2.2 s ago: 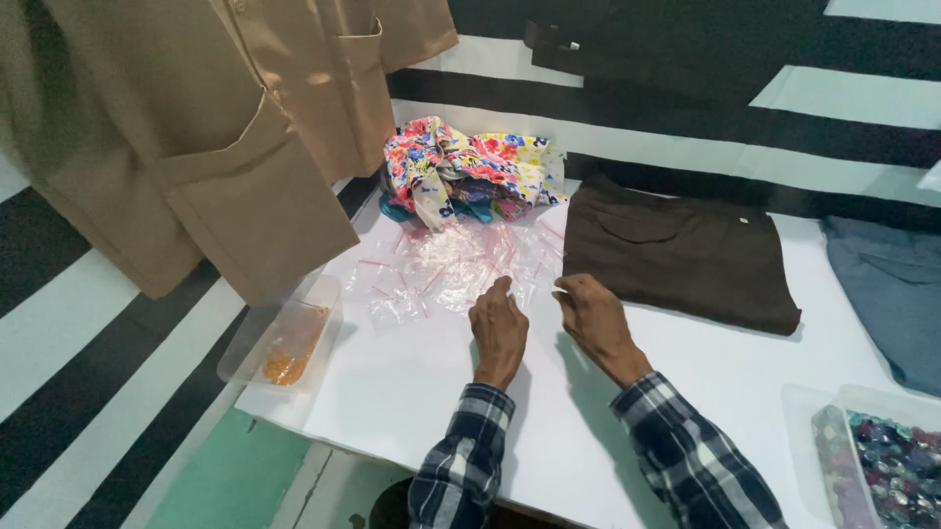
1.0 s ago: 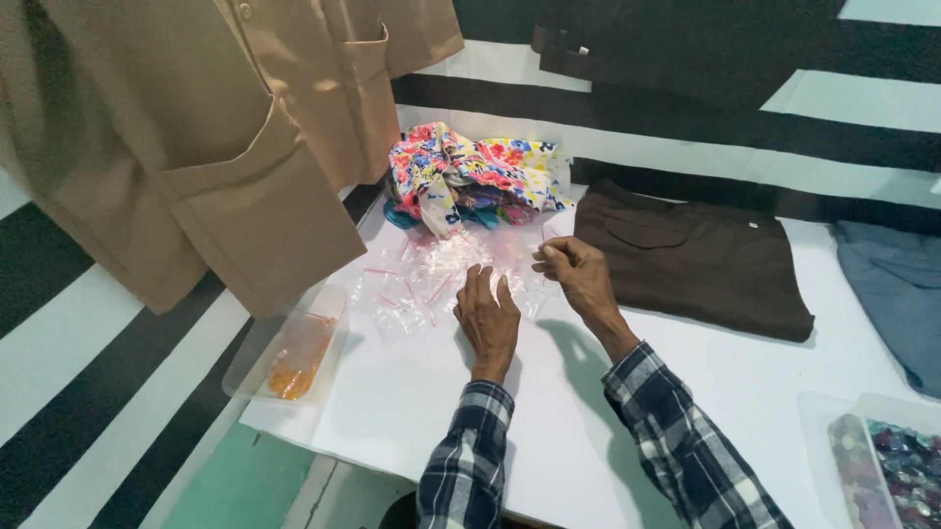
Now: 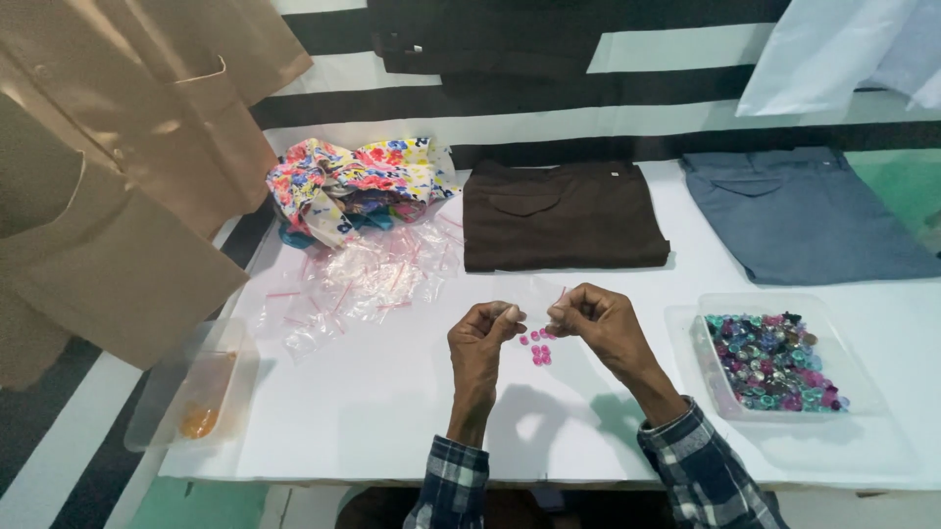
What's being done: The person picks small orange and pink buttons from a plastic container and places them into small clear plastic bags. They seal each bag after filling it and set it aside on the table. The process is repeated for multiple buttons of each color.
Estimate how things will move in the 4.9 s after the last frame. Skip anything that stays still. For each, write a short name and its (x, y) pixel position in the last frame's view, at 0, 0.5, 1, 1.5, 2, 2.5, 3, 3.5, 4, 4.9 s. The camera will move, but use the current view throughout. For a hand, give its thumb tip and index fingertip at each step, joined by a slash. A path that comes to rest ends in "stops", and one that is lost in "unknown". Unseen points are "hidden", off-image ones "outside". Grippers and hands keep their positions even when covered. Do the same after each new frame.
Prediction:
small clear zip bag: (538, 312) (546, 335) (531, 343) (539, 351) (559, 376) (555, 399) (554, 385) (522, 327) (518, 328) (520, 336)
left hand: (518, 308)/(515, 306) (548, 333)/(552, 329) (528, 344)/(533, 329) (533, 346)/(533, 361) (558, 370)/(561, 352) (556, 376)/(564, 355) (557, 381)/(559, 369) (526, 338)/(518, 326) (509, 329)/(507, 325) (497, 326)/(501, 327)
right hand: (547, 310)/(550, 311) (540, 343)/(531, 338) (535, 350)/(527, 359) (560, 354)/(542, 352) (567, 364)/(562, 360) (577, 378)/(569, 378) (562, 386)/(548, 386) (540, 347)/(522, 337) (529, 343)/(513, 340) (545, 331)/(523, 328)

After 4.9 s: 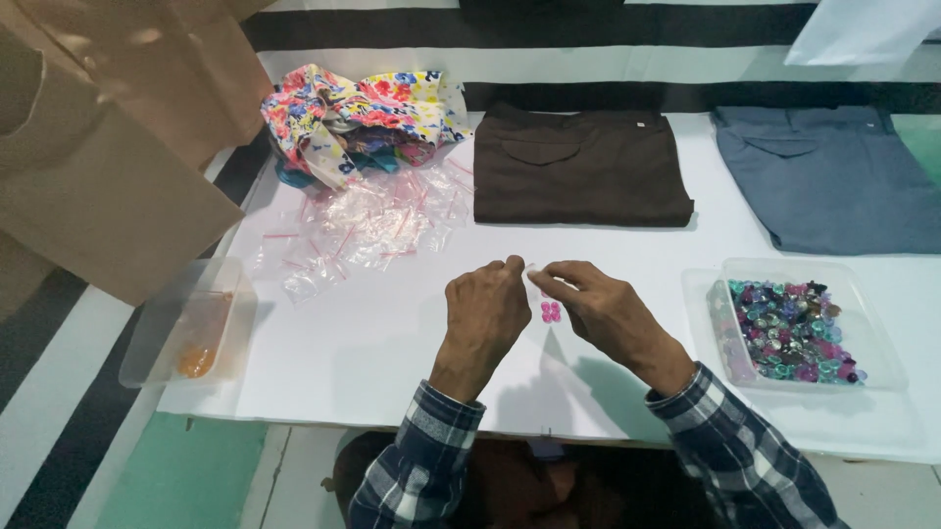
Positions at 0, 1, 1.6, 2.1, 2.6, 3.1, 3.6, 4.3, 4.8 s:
small clear zip bag: (534, 291) (523, 305) (530, 310) (525, 312) (530, 304) (526, 305) (534, 311) (529, 317) (520, 306)
pink button: (556, 317) (561, 311) (535, 288) hidden hidden hidden hidden hidden hidden
pink button: hidden (564, 289) hidden hidden hidden (560, 288) (539, 288) hidden hidden
right hand: (561, 287)/(538, 283) (566, 312)/(563, 303) (544, 296)/(535, 284) (539, 304)/(529, 294) (556, 283)/(543, 270) (563, 297)/(561, 283) (548, 295)/(539, 282) (545, 295)/(531, 288) (557, 311)/(550, 304)

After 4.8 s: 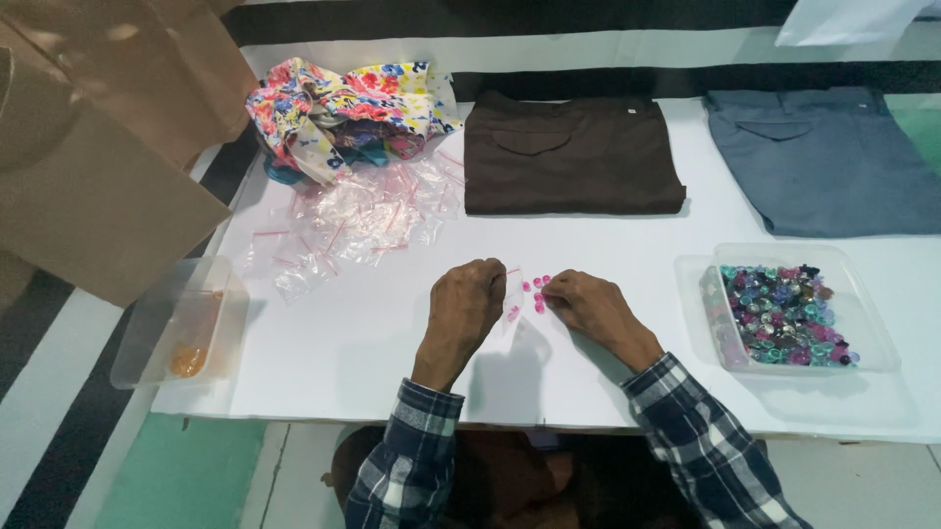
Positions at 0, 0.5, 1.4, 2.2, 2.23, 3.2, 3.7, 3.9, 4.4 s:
pink button: (545, 295) (531, 274) hidden hidden hidden hidden hidden hidden hidden
pink button: (540, 307) (540, 307) (540, 307) (540, 307) (540, 307) (539, 308) (538, 308) (538, 306) (526, 286)
left hand: (492, 281)/(503, 281) (508, 279)/(517, 279) (511, 276)/(517, 276) (489, 285)/(498, 288) (489, 284)/(498, 288) (503, 280)/(514, 281) (480, 281)/(488, 287) (484, 282)/(492, 288) (509, 283)/(520, 284)
right hand: (551, 303)/(544, 296) (537, 283)/(525, 266) (532, 287)/(531, 280) (547, 285)/(543, 274) (548, 284)/(543, 273) (532, 289)/(517, 282) (544, 315)/(536, 308) (544, 314)/(536, 306) (538, 291)/(520, 277)

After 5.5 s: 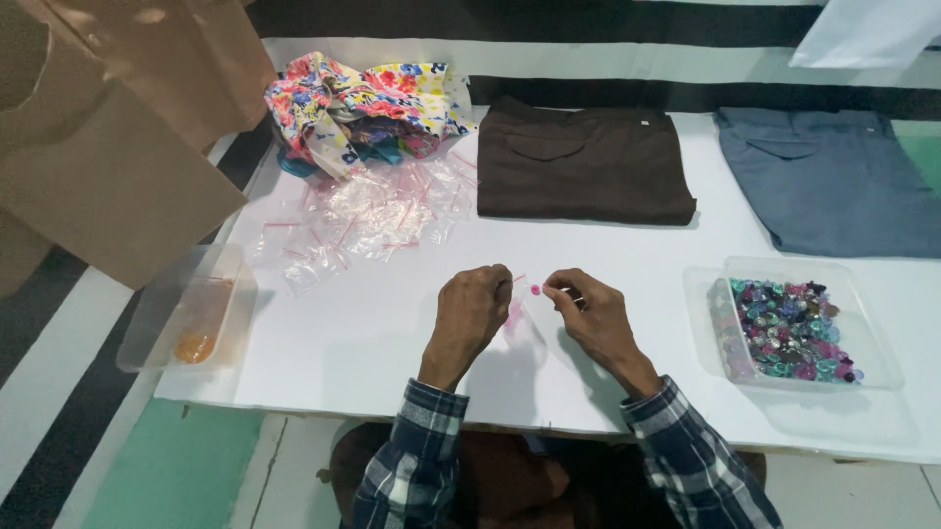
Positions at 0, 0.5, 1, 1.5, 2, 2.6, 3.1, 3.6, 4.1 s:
small clear zip bag: (516, 306) (523, 310) (506, 306) (521, 308) (507, 310) (523, 313) (537, 319) (541, 310) (542, 309)
left hand: (500, 286)/(509, 289) (513, 288)/(521, 288) (492, 289)/(501, 290) (509, 288)/(514, 287) (494, 293)/(500, 295) (513, 292)/(518, 296) (524, 301)/(531, 290) (542, 297)/(538, 285) (544, 295)/(543, 288)
right hand: (547, 290)/(546, 282) (537, 296)/(526, 291) (548, 295)/(546, 286) (535, 289)/(524, 285) (538, 300)/(533, 291) (533, 298)/(523, 292) (549, 310)/(535, 286) (552, 297)/(547, 275) (550, 292)/(544, 284)

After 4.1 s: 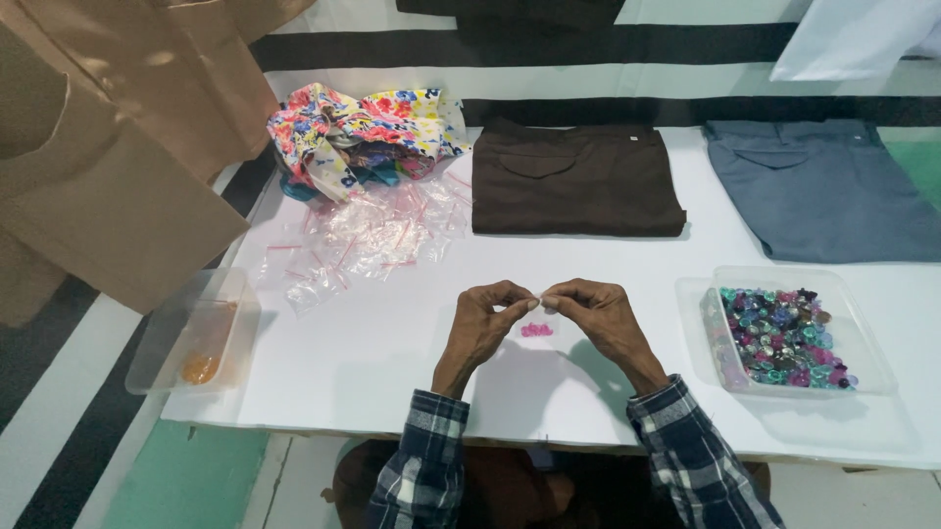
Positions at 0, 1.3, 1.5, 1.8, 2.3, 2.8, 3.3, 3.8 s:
small clear zip bag: (537, 319) (533, 304) (530, 303) (524, 305) (445, 297) (215, 330) (184, 341) (180, 344)
left hand: (539, 305)/(537, 299) (526, 314)/(514, 302) (521, 313)/(512, 304) (511, 314)/(505, 310) (429, 312)/(425, 308) (189, 362)/(171, 359) (163, 371)/(152, 369) (155, 375)/(142, 361)
right hand: (544, 302)/(538, 295) (545, 302)/(549, 298) (548, 299)/(549, 296) (542, 298)/(544, 294) (463, 278)/(464, 275) (226, 299)/(239, 290) (205, 311)/(207, 305) (207, 313)/(203, 303)

